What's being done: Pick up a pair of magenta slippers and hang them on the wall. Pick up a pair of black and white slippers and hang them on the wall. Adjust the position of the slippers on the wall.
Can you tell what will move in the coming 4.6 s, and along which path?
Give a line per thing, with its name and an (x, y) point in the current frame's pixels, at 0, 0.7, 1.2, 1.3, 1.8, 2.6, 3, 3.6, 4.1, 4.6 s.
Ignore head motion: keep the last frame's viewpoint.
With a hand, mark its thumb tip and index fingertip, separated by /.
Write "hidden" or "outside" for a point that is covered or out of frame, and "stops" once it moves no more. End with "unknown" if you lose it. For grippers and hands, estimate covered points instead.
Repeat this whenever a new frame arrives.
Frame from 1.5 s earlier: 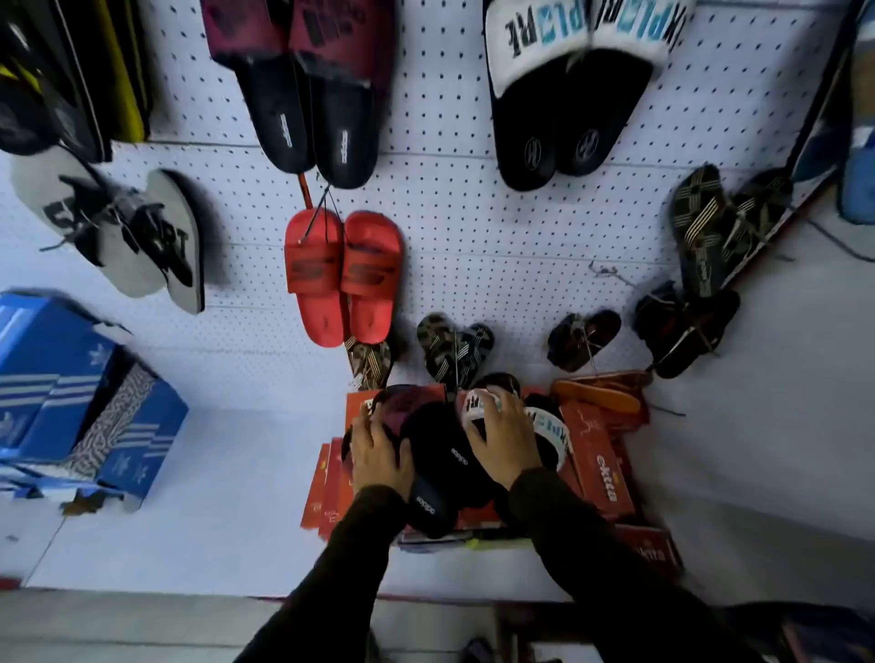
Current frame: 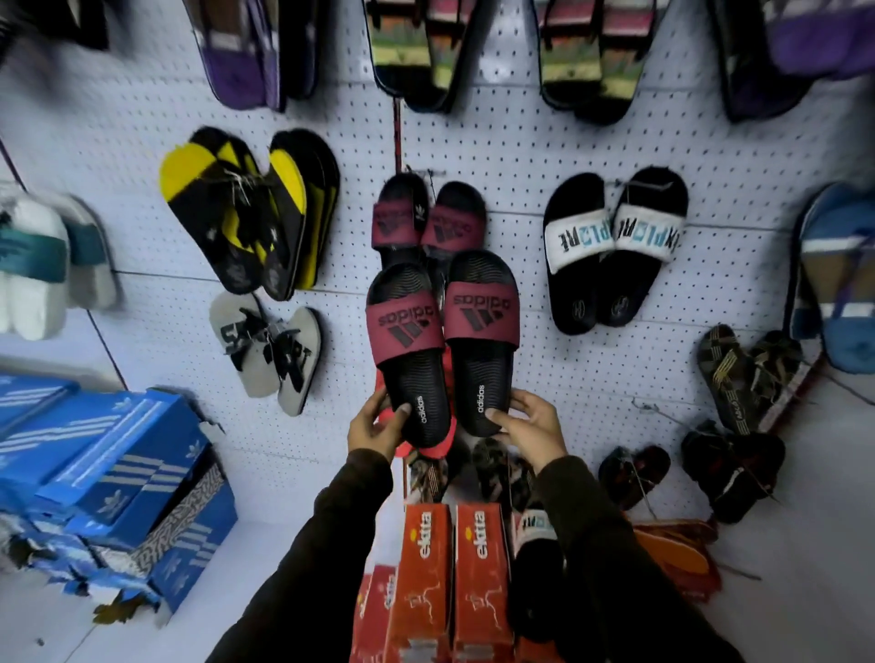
pair of magenta and black Adidas slippers: (443, 347) (414, 226) (416, 263) stops
pair of black and white Explore slippers: (539, 567) (539, 567) (539, 567) (539, 567) (539, 567) (577, 557) (585, 526) (631, 374) (685, 222) (645, 267)
left hand: (407, 409)/(390, 390) (363, 274)/(350, 259) (375, 313)/(366, 300) (382, 326)/(370, 316) (470, 486)/(467, 479) (533, 590)/(518, 592) (535, 571)/(520, 566) (558, 426)/(540, 411) (588, 283)/(568, 270) (578, 323)/(559, 308)
right hand: (488, 416)/(497, 394) (456, 296)/(463, 283) (444, 331)/(454, 320) (445, 340)/(456, 331) (527, 497)/(537, 491) (592, 631)/(598, 622) (605, 599)/(606, 580) (648, 442)/(659, 416) (695, 305)/(705, 284) (662, 333)/(679, 313)

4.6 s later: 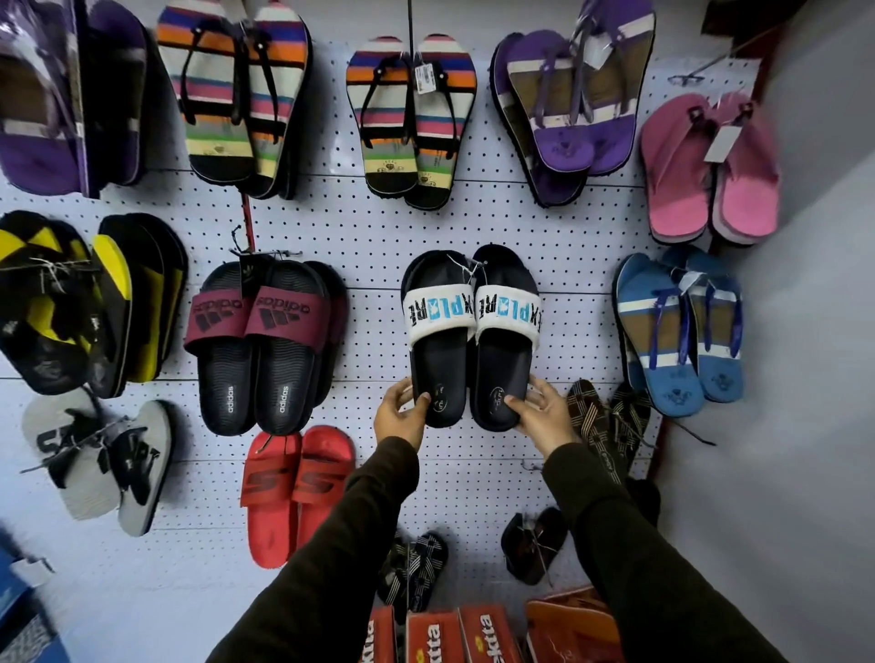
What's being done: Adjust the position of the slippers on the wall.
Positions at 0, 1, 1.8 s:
pair of black and white Explore slippers: (473, 338) (454, 323) (437, 322)
left hand: (428, 396)/(413, 382) (429, 338)/(428, 305) (234, 347)/(223, 308)
right hand: (508, 398)/(526, 376) (481, 330)/(493, 305) (265, 350)/(271, 311)

